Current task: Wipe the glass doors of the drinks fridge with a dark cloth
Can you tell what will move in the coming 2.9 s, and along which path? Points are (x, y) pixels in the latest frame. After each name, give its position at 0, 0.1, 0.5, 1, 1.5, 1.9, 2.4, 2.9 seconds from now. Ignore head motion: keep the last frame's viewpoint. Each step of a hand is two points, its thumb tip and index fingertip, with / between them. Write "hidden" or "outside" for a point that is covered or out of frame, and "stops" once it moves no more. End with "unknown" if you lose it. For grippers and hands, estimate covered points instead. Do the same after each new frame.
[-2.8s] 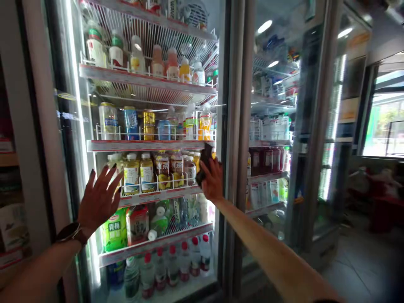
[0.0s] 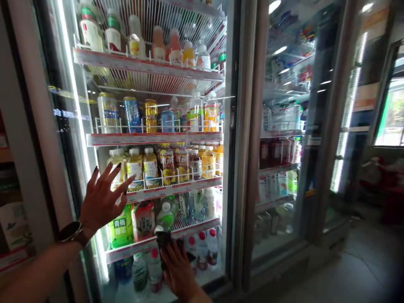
dark cloth: (169, 247) (165, 215) (163, 174) (182, 191) (198, 236) (217, 155) (213, 234) (221, 177)
left hand: (125, 191)/(136, 177) (124, 191)/(136, 176) (124, 191)/(137, 177) (124, 191)/(136, 176) (125, 192)/(136, 178) (125, 191)/(138, 177) (126, 191)/(138, 178) (127, 195)/(142, 183)
right hand: (167, 267)/(159, 248) (159, 236)/(155, 215) (147, 195)/(153, 172) (172, 213)/(173, 192) (188, 250)/(190, 232) (204, 170)/(212, 151) (207, 250)/(207, 232) (207, 190)/(218, 173)

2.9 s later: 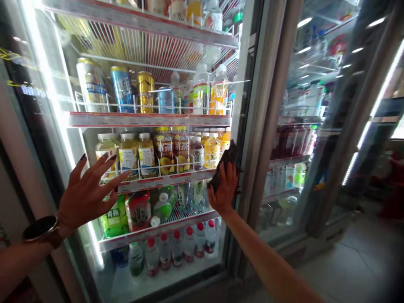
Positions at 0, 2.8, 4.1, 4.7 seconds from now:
dark cloth: (225, 167) (162, 289) (206, 134) (127, 187)
left hand: (114, 186)/(130, 173) (116, 187)/(130, 173) (117, 186)/(132, 174) (146, 184)/(130, 159)
right hand: (208, 181)/(221, 163) (172, 203)/(174, 189) (185, 152)/(202, 126) (152, 210)/(142, 177)

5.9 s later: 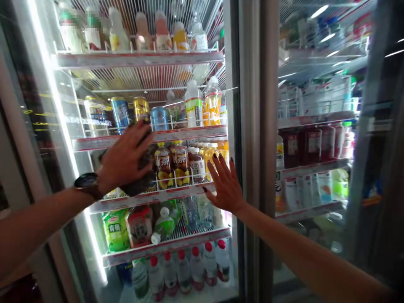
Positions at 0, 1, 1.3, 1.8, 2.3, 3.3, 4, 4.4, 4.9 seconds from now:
dark cloth: (136, 173) (164, 204) (120, 259) (158, 194) (127, 207) (135, 167) (114, 225) (134, 222) (95, 196)
left hand: (152, 159)/(156, 133) (186, 213)/(197, 187) (127, 269)/(150, 267) (175, 192)/(182, 165) (145, 200)/(166, 188) (149, 163)/(160, 146) (130, 224)/(152, 218) (148, 231)/(160, 208) (114, 189)/(128, 173)
right hand: (203, 187)/(209, 163) (207, 186)/(209, 164) (205, 186)/(209, 163) (206, 186)/(210, 165) (205, 187)/(210, 164) (211, 184)/(210, 165) (206, 186)/(208, 165) stops

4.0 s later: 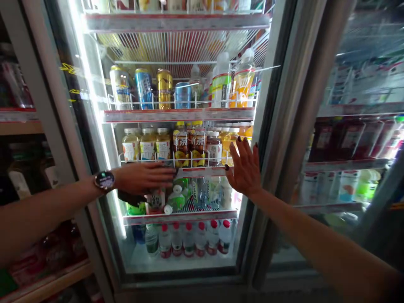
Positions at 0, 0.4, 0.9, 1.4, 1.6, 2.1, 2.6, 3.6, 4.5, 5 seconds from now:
dark cloth: (139, 190) (155, 190) (124, 163) (137, 222) (135, 225) (180, 171) (162, 164) (199, 159) (208, 91) hidden
left hand: (151, 192)/(172, 189) (166, 200)/(179, 181) (139, 160)/(153, 145) (146, 234)/(160, 220) (140, 228)/(157, 229) (190, 172)/(202, 154) (177, 163)/(195, 161) (202, 170)/(212, 149) (170, 87)/(188, 70) outside
right hand: (225, 167)/(232, 146) (226, 168)/(232, 146) (224, 168)/(232, 146) (224, 168)/(233, 146) (224, 168)/(233, 146) (225, 167)/(234, 145) (224, 167)/(234, 144) (199, 184)/(212, 161) (185, 108)/(171, 85) unknown

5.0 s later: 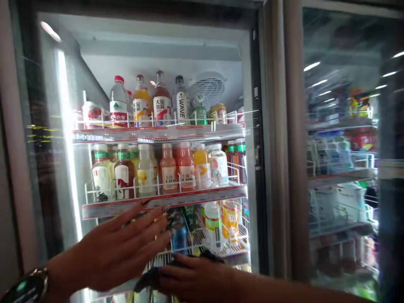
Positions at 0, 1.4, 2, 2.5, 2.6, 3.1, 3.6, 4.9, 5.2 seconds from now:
dark cloth: hidden (149, 185) (163, 138) (238, 205) (245, 187) (196, 278) (168, 161) (141, 165) (131, 112)
left hand: (148, 252)/(170, 238) (120, 201)/(121, 177) (121, 205)/(125, 183) (130, 250)/(137, 234) (131, 254)/(138, 239) (131, 255)/(129, 241) (131, 256)/(128, 243) (107, 247)/(111, 226) (112, 218)/(112, 197)

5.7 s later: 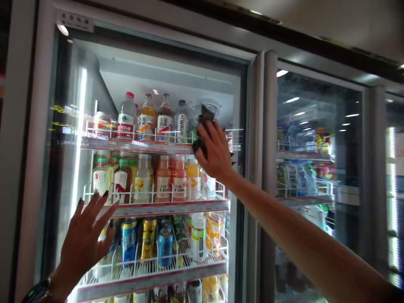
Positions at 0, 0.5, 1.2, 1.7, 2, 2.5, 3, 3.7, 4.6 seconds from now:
dark cloth: (207, 135) (152, 103) (212, 113) (142, 147) (230, 165) (143, 191) (225, 227) (230, 263) (174, 176)
right hand: (195, 152)/(194, 128) (141, 117)/(143, 92) (196, 122)/(205, 103) (136, 170)/(129, 146) (217, 176)/(227, 155) (134, 217)/(133, 190) (212, 237)/(226, 217) (213, 272)/(224, 251) (156, 200)/(164, 176)

